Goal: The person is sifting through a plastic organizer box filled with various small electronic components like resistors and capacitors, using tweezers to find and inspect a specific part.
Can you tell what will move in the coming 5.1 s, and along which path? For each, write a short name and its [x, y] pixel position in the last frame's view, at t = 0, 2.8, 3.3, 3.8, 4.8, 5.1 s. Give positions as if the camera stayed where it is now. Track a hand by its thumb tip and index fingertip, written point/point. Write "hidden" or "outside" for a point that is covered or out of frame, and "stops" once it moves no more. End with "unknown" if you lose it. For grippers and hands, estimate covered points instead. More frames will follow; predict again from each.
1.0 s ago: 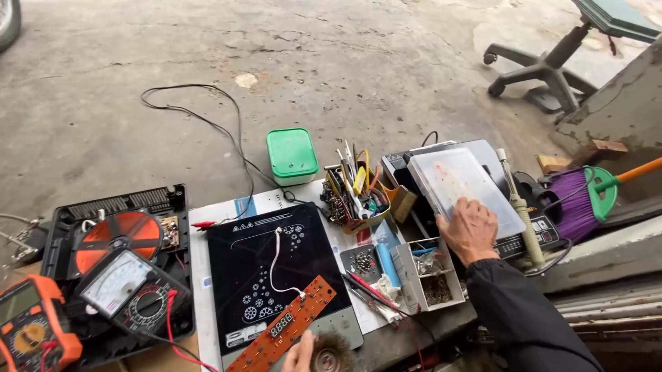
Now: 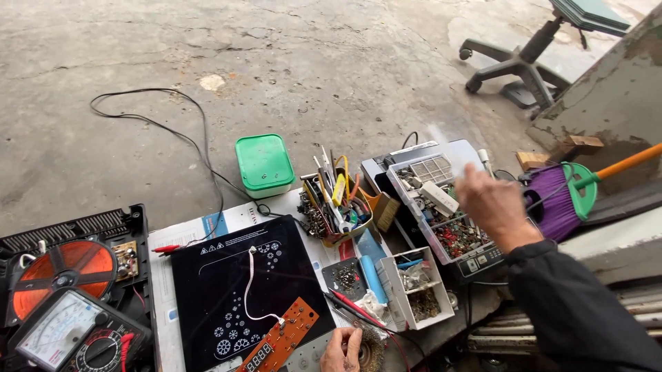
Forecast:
clear plastic organizer box with hinged lid: [445, 210] [445, 212] [317, 316] outside outside outside
left hand: [358, 333]/[358, 338] [304, 360]/[292, 337] outside unknown
right hand: [466, 175]/[476, 189] [489, 299]/[480, 269] outside unknown

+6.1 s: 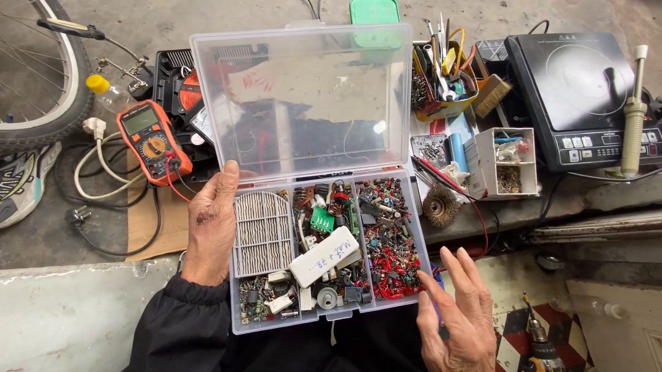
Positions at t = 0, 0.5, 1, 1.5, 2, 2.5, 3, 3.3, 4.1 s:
left hand: [231, 170]/[250, 184] [230, 171]/[251, 185] [227, 172]/[249, 186] [223, 182]/[216, 171] [387, 297]/[381, 281] [398, 297]/[379, 281] [399, 291]/[398, 267] [407, 291]/[387, 281] [396, 276]/[395, 262]
right hand: [422, 303]/[419, 278] [420, 301]/[417, 281] [414, 298]/[410, 285] [415, 288]/[411, 281] [397, 288]/[399, 276] [436, 283]/[429, 269] [445, 288]/[437, 270] [429, 291]/[432, 270] [431, 290]/[432, 270]

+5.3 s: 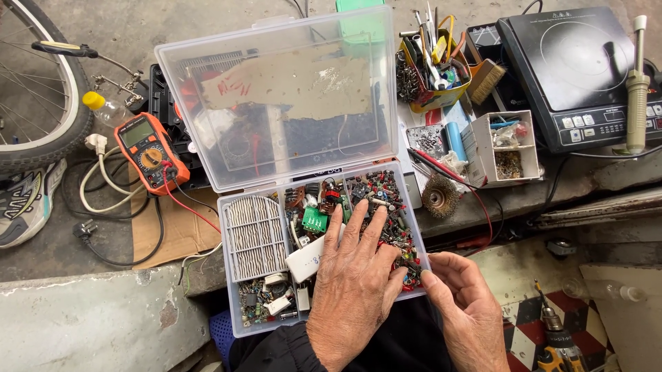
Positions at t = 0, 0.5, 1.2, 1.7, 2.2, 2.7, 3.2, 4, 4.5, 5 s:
left hand: [404, 272]/[390, 265] [406, 265]/[400, 260] [406, 269]/[401, 263] [413, 281]/[410, 269] [412, 279]/[413, 267] [414, 276]/[411, 260] [409, 274]/[409, 263] [380, 255]/[380, 238] [400, 228]/[388, 189] [402, 217]/[388, 191]
right hand: [429, 282]/[432, 261] [428, 282]/[431, 261] [427, 285]/[437, 262] [421, 287]/[422, 264] [428, 278]/[428, 264] [430, 267]/[423, 259] [431, 265]/[424, 255] [429, 275]/[422, 257] [421, 274]/[422, 269] [427, 274]/[423, 271]

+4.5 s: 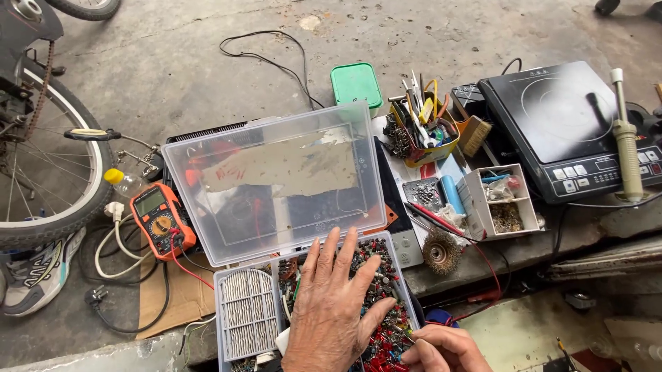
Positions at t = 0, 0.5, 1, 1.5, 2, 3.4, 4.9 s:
left hand: [391, 302]/[377, 261] [392, 293]/[376, 264] [401, 293]/[376, 269] [403, 295]/[380, 250] [400, 294]/[390, 253] [397, 314]/[385, 295] [390, 291]/[376, 257]

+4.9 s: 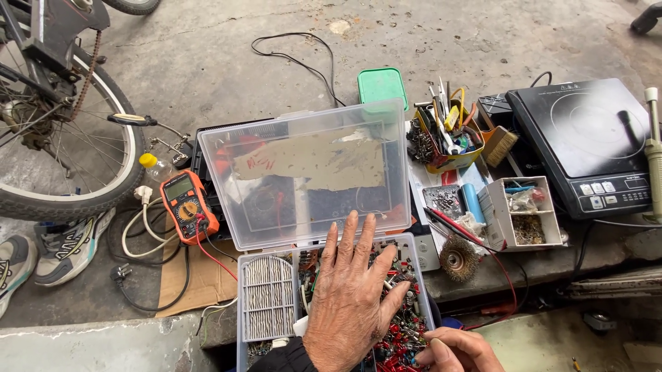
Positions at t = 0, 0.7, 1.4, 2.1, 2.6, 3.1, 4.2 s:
tiny electronic component with wire leads: [423, 338] [424, 337] [422, 337] [418, 335] [420, 336] [420, 320] [408, 322]
left hand: [406, 287]/[393, 253] [411, 289]/[396, 251] [397, 252]/[401, 242] [398, 257]/[397, 243] [408, 258]/[403, 252] [398, 322]/[398, 294] [399, 339]/[397, 294]
right hand: [440, 345]/[439, 339] [439, 346]/[438, 339] [438, 345]/[437, 337] [432, 349]/[428, 335] [434, 349]/[431, 337] [434, 337]/[433, 319] [414, 340]/[415, 317]

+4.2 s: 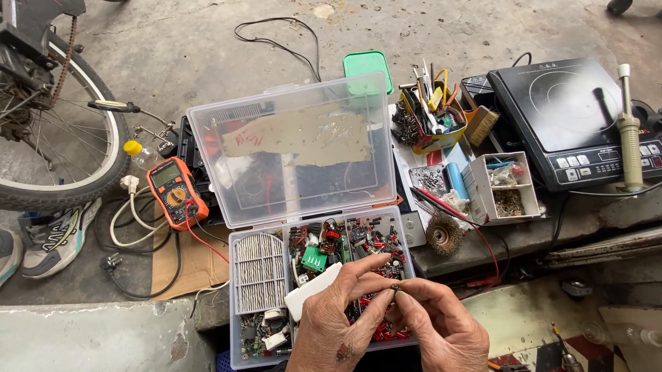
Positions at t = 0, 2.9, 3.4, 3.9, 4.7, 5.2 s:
clear plastic organizer box with hinged lid: [316, 251] hidden hidden [326, 261] [323, 250] [323, 251]
right hand: [402, 306]/[403, 286] [388, 169]/[385, 169] [439, 177]/[433, 168] [475, 253]/[457, 253] [367, 253]/[361, 230] [367, 240]/[363, 218]

